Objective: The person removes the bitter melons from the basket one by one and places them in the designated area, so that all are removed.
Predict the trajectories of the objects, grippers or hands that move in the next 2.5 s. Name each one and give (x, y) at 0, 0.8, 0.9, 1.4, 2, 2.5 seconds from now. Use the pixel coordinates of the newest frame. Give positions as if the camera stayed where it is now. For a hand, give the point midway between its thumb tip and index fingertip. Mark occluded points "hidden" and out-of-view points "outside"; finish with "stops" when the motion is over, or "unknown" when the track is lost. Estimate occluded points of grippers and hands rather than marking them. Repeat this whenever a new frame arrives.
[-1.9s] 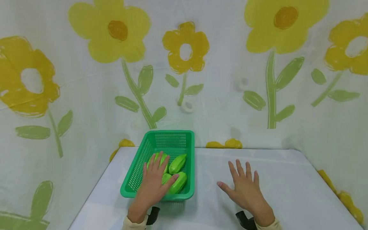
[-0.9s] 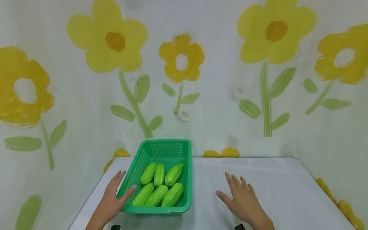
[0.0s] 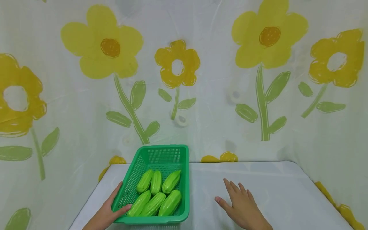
green plastic basket: (156, 183) (157, 182) (158, 182) (163, 182) (167, 181) (167, 182)
left hand: (123, 193) (125, 196) (125, 196) (132, 194) (135, 195) (135, 195)
right hand: (218, 190) (216, 189) (216, 188) (215, 182) (192, 173) (165, 179)

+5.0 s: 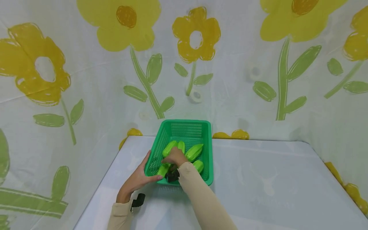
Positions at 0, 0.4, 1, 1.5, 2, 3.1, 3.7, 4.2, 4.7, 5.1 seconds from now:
green bitter melon: (163, 169) (162, 169) (162, 167) (162, 162) (165, 159) (169, 151) (177, 149) (185, 146) (197, 143) (205, 141)
right hand: (164, 159) (163, 160) (162, 163) (162, 157) (166, 152) (170, 144) (178, 141) (187, 138) (198, 136) (207, 135)

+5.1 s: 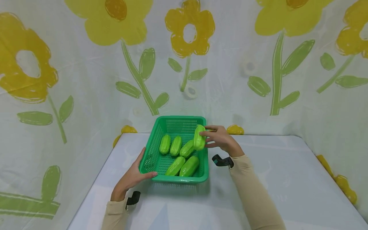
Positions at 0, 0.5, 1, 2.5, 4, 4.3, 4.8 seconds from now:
green bitter melon: (200, 137) (209, 137) (216, 138) (221, 165) (218, 167) stops
right hand: (201, 131) (211, 130) (219, 132) (223, 159) (219, 162) stops

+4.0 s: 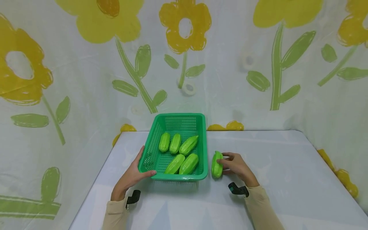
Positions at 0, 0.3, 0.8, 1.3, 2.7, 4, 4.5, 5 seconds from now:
right hand: (219, 159) (218, 159) (218, 160) (217, 160) (215, 141) (182, 130) (181, 131) (185, 133)

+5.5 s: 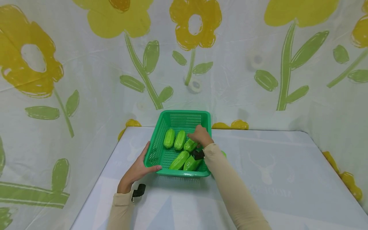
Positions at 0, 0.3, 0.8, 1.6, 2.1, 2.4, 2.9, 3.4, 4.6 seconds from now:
green bitter melon: (191, 144) (191, 144) (190, 143) (190, 141) (189, 140) (189, 138) (189, 136) (190, 133) (205, 131)
right hand: (191, 132) (192, 130) (193, 132) (190, 138) (190, 134) (189, 133) (189, 131) (190, 129) (205, 125)

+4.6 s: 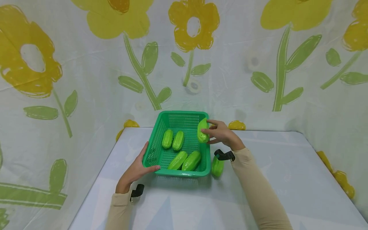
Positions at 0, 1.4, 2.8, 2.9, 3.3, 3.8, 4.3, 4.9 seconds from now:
green bitter melon: (203, 131) (231, 143) (235, 159) (236, 160) (235, 162) (235, 163) stops
right hand: (203, 126) (232, 138) (237, 155) (237, 155) (237, 158) (236, 159) stops

